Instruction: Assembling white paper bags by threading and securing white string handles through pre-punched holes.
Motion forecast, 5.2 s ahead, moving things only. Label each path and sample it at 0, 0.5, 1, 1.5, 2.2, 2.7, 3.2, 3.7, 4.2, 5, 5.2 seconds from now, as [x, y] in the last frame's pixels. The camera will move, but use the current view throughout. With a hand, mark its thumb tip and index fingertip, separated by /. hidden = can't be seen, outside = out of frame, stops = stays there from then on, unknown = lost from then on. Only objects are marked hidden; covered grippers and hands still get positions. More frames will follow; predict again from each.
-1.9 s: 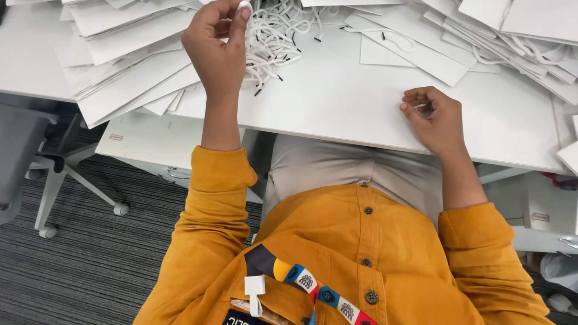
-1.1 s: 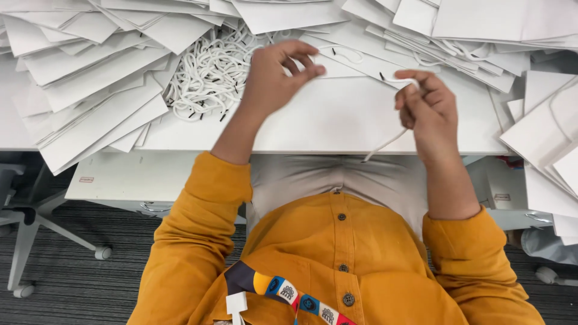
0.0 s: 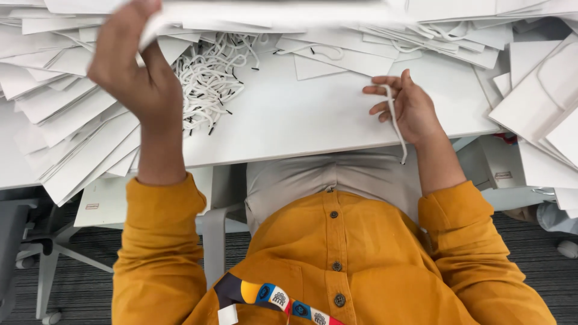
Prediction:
white string handle with black tips: [393, 113] hidden hidden hidden [461, 134] [453, 137] [391, 171] [359, 174] [375, 167] [388, 175] [386, 177]
white paper bag with round logo: [275, 13] [326, 149] [312, 181] [316, 176] [321, 171] [321, 171] [321, 171] [321, 171] [322, 172] [325, 165] [325, 165]
left hand: [143, 25]/[156, 13] [244, 196]/[256, 168] [333, 219]/[337, 186] [318, 207]/[320, 180] outside outside outside outside [320, 192]/[325, 165] [333, 159]/[343, 150] [334, 160]/[342, 160]
right hand: [403, 72]/[372, 83] [416, 108]/[393, 108] [392, 127]/[379, 126] [381, 128]/[378, 129] [439, 102]/[443, 97] [429, 114]/[433, 102] [364, 189]/[359, 159] [363, 209]/[355, 186] [371, 189]/[367, 173] [379, 173]/[374, 165] [376, 174]/[375, 162]

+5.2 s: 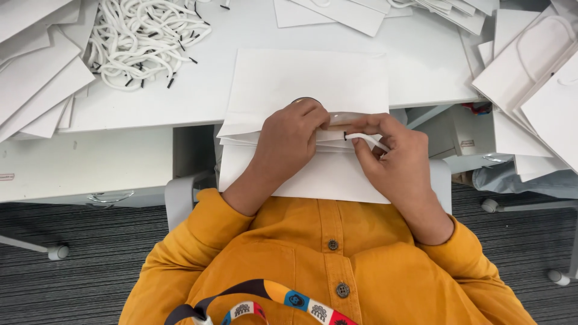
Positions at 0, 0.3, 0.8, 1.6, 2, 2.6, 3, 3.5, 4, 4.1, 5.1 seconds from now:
white string handle with black tips: [370, 139] [380, 112] [353, 111] [364, 116] [357, 121] [352, 126] [354, 125] [390, 97] [343, 83] stops
white paper bag with round logo: [305, 125] [308, 116] [293, 112] [293, 114] [291, 116] [289, 118] [288, 117] [289, 117] [293, 121] stops
left hand: [313, 120]/[322, 120] [314, 109]/[331, 103] [303, 118]/[316, 107] [296, 125]/[325, 111] [295, 122]/[319, 110] [297, 120]/[319, 102] [295, 122]/[320, 103] [295, 124]/[320, 108] [301, 122]/[320, 113] stops
right hand: [359, 136]/[359, 123] [374, 116]/[371, 108] [343, 104]/[343, 98] [345, 113]/[352, 109] [337, 114]/[341, 108] [332, 115]/[331, 110] [333, 113]/[336, 110] [365, 94]/[365, 89] [331, 101]/[326, 99] [330, 101]/[325, 98] [327, 106]/[325, 106]

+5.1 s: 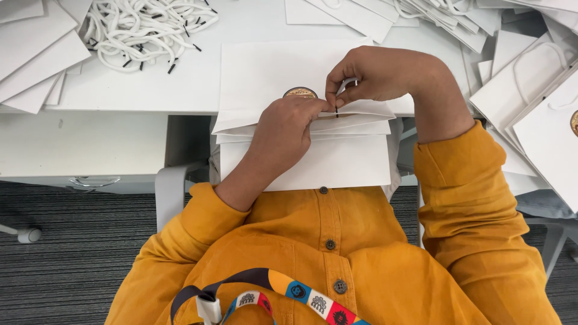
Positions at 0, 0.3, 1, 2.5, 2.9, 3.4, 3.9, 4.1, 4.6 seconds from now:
white string handle with black tips: [350, 84] [350, 84] [355, 97] [361, 108] [345, 106] [341, 102] [337, 105] [350, 96] [422, 110]
white paper bag with round logo: [304, 115] [303, 115] [297, 113] [297, 114] [295, 115] [296, 115] [294, 112] [294, 109] [280, 109]
left hand: [308, 115]/[327, 109] [304, 115]/[330, 101] [299, 119]/[326, 109] [303, 123]/[333, 110] [300, 121]/[330, 109] [300, 125]/[330, 112] [327, 126]/[325, 119] [324, 121]/[323, 122] [315, 123]/[312, 121]
right hand: [334, 105]/[331, 105] [336, 106]/[329, 93] [346, 84]/[348, 68] [353, 112]/[362, 102] [344, 108]/[334, 100] [340, 92]/[337, 95] [334, 95]/[330, 96] [344, 93]/[346, 87] [510, 103]/[492, 98]

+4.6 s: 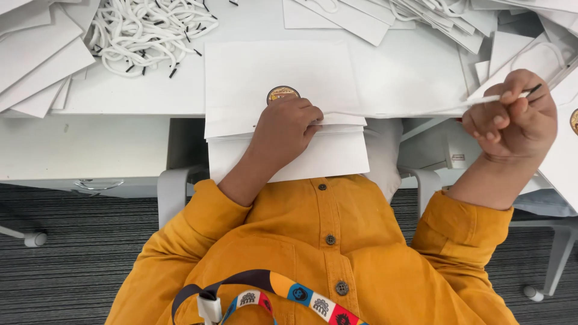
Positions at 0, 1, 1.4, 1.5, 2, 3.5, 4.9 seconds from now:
white string handle with black tips: [424, 111] [297, 83] [299, 88] [299, 86] [300, 84] [290, 92] [312, 81]
white paper bag with round logo: [284, 111] [301, 109] stops
left hand: [319, 124]/[315, 122] [275, 106]/[281, 106] [277, 105]/[282, 102] [275, 103]/[281, 102] [270, 105]/[286, 99] [271, 104]/[282, 100] [269, 104]/[280, 100]
right hand: [512, 104]/[494, 99] [294, 86]/[288, 83] [297, 93]/[293, 93] [297, 93]/[293, 92] [297, 92]/[293, 90] [290, 95]/[277, 78] [281, 110]/[286, 107]

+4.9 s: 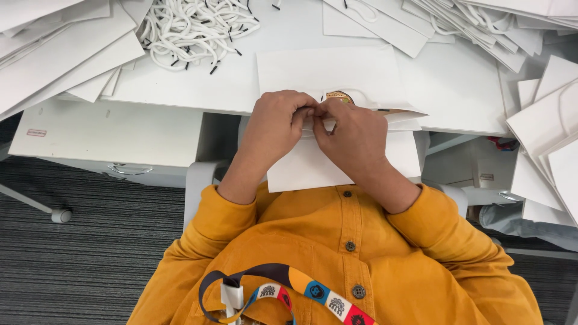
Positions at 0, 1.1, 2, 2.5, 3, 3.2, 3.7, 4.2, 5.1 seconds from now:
white string handle with black tips: [350, 91] [351, 87] [333, 99] [329, 100] [402, 79] [393, 85] [388, 88] [351, 165] [340, 158]
left hand: [306, 109]/[316, 107] [309, 121]/[316, 114] [307, 117]/[316, 111] [316, 120]/[312, 111] [311, 121]/[311, 112] [311, 119]/[310, 113] [308, 126]/[311, 112] [301, 142]/[312, 110] [309, 127]/[312, 109]
right hand: [317, 116]/[321, 114] [323, 117]/[322, 99] [332, 101]/[329, 104] [334, 92]/[335, 94] [398, 66]/[399, 66] [390, 76]/[397, 75] [380, 90]/[388, 83] [395, 125]/[396, 102] [346, 181]/[356, 170]

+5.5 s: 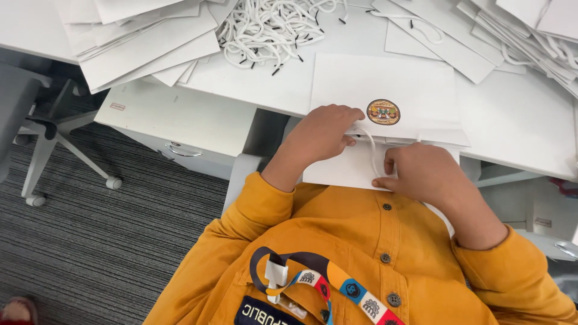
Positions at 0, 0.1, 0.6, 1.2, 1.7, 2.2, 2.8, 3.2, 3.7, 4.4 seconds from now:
white string handle with black tips: [378, 170] [378, 169] [397, 93] stops
white string handle with black tips: hidden hidden [266, 67] [273, 51] [370, 144] outside [478, 169] [448, 140] [437, 136] [435, 133]
left hand: [351, 142]/[360, 118] [351, 142]/[360, 118] [282, 81]/[271, 71] [281, 57]/[277, 60] [352, 147]/[351, 141] [377, 153]/[386, 121] [383, 123]/[395, 112] [378, 106]/[401, 104] [393, 117]/[402, 108] [407, 125]/[418, 113]
right hand: [381, 185]/[394, 175] [383, 181]/[392, 177] [440, 74]/[455, 60] [391, 120]/[400, 94] [370, 153]/[364, 117] outside/[575, 194] [459, 165]/[452, 159] [434, 131]/[428, 130] [424, 128]/[424, 123] [425, 125]/[422, 119]

